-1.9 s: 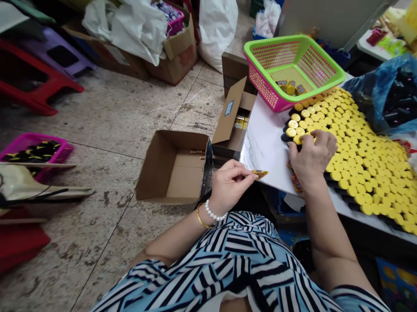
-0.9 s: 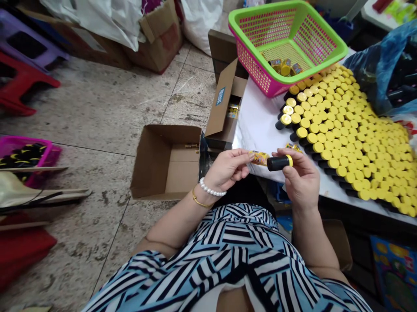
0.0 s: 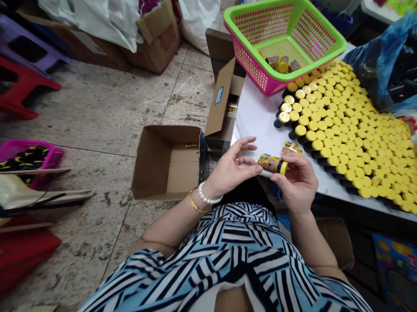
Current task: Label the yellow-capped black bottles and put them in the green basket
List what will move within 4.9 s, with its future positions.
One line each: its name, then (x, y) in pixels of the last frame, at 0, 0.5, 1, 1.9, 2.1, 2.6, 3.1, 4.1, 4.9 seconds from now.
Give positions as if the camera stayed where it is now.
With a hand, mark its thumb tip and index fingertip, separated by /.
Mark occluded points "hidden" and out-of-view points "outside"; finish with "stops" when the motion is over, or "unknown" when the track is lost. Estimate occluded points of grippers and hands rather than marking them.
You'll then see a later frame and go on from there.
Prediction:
black bottle with yellow cap: (275, 166) (267, 167) (267, 164) (269, 170) (270, 171) (270, 173) (270, 174) (269, 170) (275, 169)
yellow printed label sleeve: (268, 163) (263, 165) (265, 163) (268, 168) (268, 169) (269, 172) (269, 172) (268, 168) (273, 168)
left hand: (262, 168)/(259, 147) (271, 168)/(271, 159) (271, 166)/(271, 155) (274, 156)/(269, 166) (275, 159)/(266, 172) (276, 158)/(267, 171) (277, 164)/(270, 173) (276, 160)/(267, 174) (280, 169)/(272, 170)
right hand: (270, 174)/(280, 159) (272, 175)/(276, 164) (268, 173)/(275, 162) (272, 173)/(275, 166) (274, 173)/(276, 166) (270, 180)/(272, 172) (274, 177)/(275, 171) (274, 175)/(276, 170) (279, 178)/(284, 166)

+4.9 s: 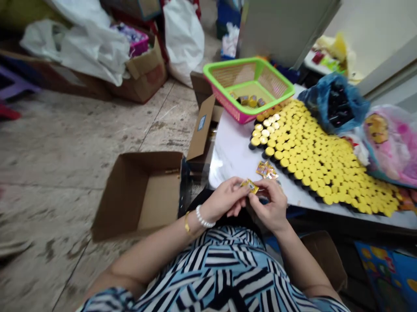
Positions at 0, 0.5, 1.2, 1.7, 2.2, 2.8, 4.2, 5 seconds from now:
black bottle with yellow cap: (250, 186) (273, 99) hidden hidden hidden hidden hidden hidden
yellow printed label sleeve: (249, 185) (271, 99) hidden hidden hidden hidden hidden hidden
yellow printed label sleeve: hidden hidden (263, 165) (266, 164) (251, 168) (251, 171) (246, 173) (230, 175)
left hand: (253, 186)/(249, 188) (253, 193)/(250, 191) (253, 150)/(249, 142) (248, 171)/(245, 167) (247, 171)/(245, 176) (248, 173)/(245, 177) (239, 183)/(240, 177) (231, 175)/(230, 177)
right hand: (255, 194)/(258, 183) (274, 101)/(276, 96) (263, 166)/(263, 168) (261, 169)/(260, 166) (257, 171)/(259, 170) (256, 171)/(256, 168) (245, 178)/(242, 189) (261, 155)/(267, 153)

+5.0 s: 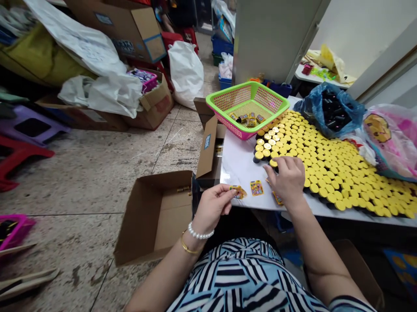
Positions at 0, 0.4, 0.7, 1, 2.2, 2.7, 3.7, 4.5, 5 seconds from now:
black bottle with yellow cap: (273, 164) (271, 166) (271, 166) (271, 172) (257, 182) (255, 193) (255, 194) (254, 190) (248, 171)
yellow printed label sleeve: (238, 192) (240, 180) (244, 178) (245, 177) (250, 180) (252, 192) (253, 194) (252, 189) (247, 171)
left hand: (238, 191)/(237, 193) (239, 179)/(237, 180) (243, 177)/(245, 177) (243, 176)/(245, 177) (246, 178)/(246, 177) (259, 197)/(259, 188) (260, 199)/(260, 188) (254, 181)/(253, 191) (250, 160)/(248, 169)
right hand: (264, 169)/(270, 166) (270, 168)/(271, 164) (270, 168)/(270, 164) (270, 175)/(270, 163) (257, 187)/(261, 177) (259, 198)/(257, 185) (259, 201)/(263, 192) (258, 194)/(257, 185) (258, 183)/(257, 167)

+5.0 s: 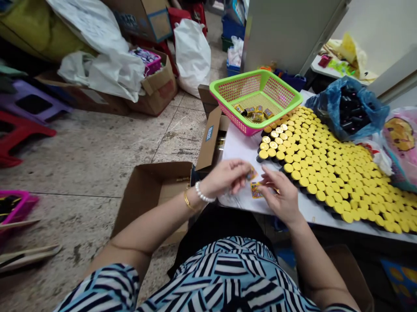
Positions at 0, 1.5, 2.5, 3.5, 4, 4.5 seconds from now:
black bottle with yellow cap: (262, 156) (262, 156) (262, 156) (261, 164) (262, 181) (258, 188)
yellow printed label sleeve: (257, 190) (256, 195) (245, 191) (230, 185) (246, 181) (247, 182)
left hand: (254, 161)/(251, 169) (248, 201)/(247, 201) (245, 195)/(242, 191) (229, 185)/(233, 183) (245, 181)/(245, 180) (247, 178)/(247, 180)
right hand: (261, 185)/(262, 169) (258, 192)/(259, 194) (248, 194)/(245, 195) (258, 168)/(259, 157) (265, 182)/(264, 174) (258, 190)/(262, 180)

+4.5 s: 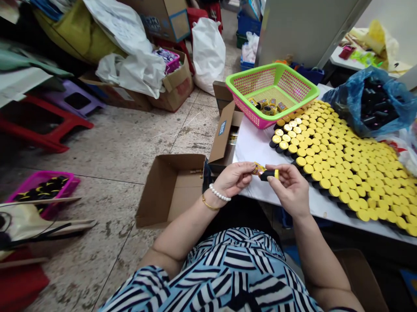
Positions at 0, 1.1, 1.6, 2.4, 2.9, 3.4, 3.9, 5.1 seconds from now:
black bottle with yellow cap: (269, 175) (262, 180) (264, 178) (261, 179) (258, 173) hidden hidden hidden
yellow printed label sleeve: (259, 169) (258, 179) (262, 176) (261, 179) (258, 174) hidden hidden hidden
yellow printed label sleeve: hidden hidden hidden hidden hidden hidden (287, 174) (262, 177)
left hand: (259, 166)/(258, 169) (266, 182)/(265, 175) (269, 180)/(268, 175) (266, 170)/(262, 181) (262, 156)/(263, 175) (261, 170)/(259, 168) (280, 180)/(279, 182) (251, 178)/(253, 178)
right hand: (270, 177)/(273, 169) (268, 187)/(269, 174) (266, 187)/(270, 179) (268, 181)/(268, 177) (260, 178)/(257, 171) (289, 137)/(288, 135) (294, 177)/(293, 175) (266, 176)/(263, 186)

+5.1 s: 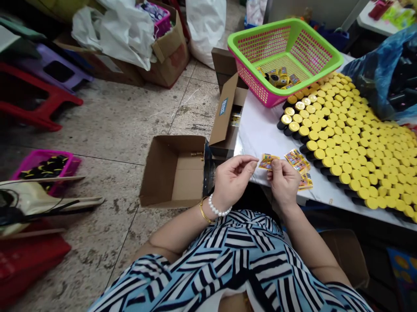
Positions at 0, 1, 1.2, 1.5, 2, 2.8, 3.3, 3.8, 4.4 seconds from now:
black bottle with yellow cap: (292, 128) (291, 129) (289, 133) (276, 152) (270, 155) (266, 161) (267, 164) (266, 158) (267, 155)
yellow printed label sleeve: (268, 162) (254, 157) (251, 154) (254, 152) (258, 154) (263, 159) (265, 163) (264, 157) (265, 154)
left hand: (258, 163)/(258, 163) (251, 154)/(250, 160) (250, 153)/(250, 155) (253, 151)/(249, 153) (258, 150)/(256, 152) (264, 163)/(263, 152) (273, 173)/(273, 161) (274, 162)/(273, 154) (275, 159)/(267, 160)
right hand: (273, 160)/(268, 172) (283, 131)/(291, 132) (284, 136)/(288, 132) (281, 155)/(285, 142) (274, 160)/(280, 150) (272, 171)/(276, 159) (272, 174)/(277, 161) (271, 167)/(276, 157) (269, 165)/(274, 158)

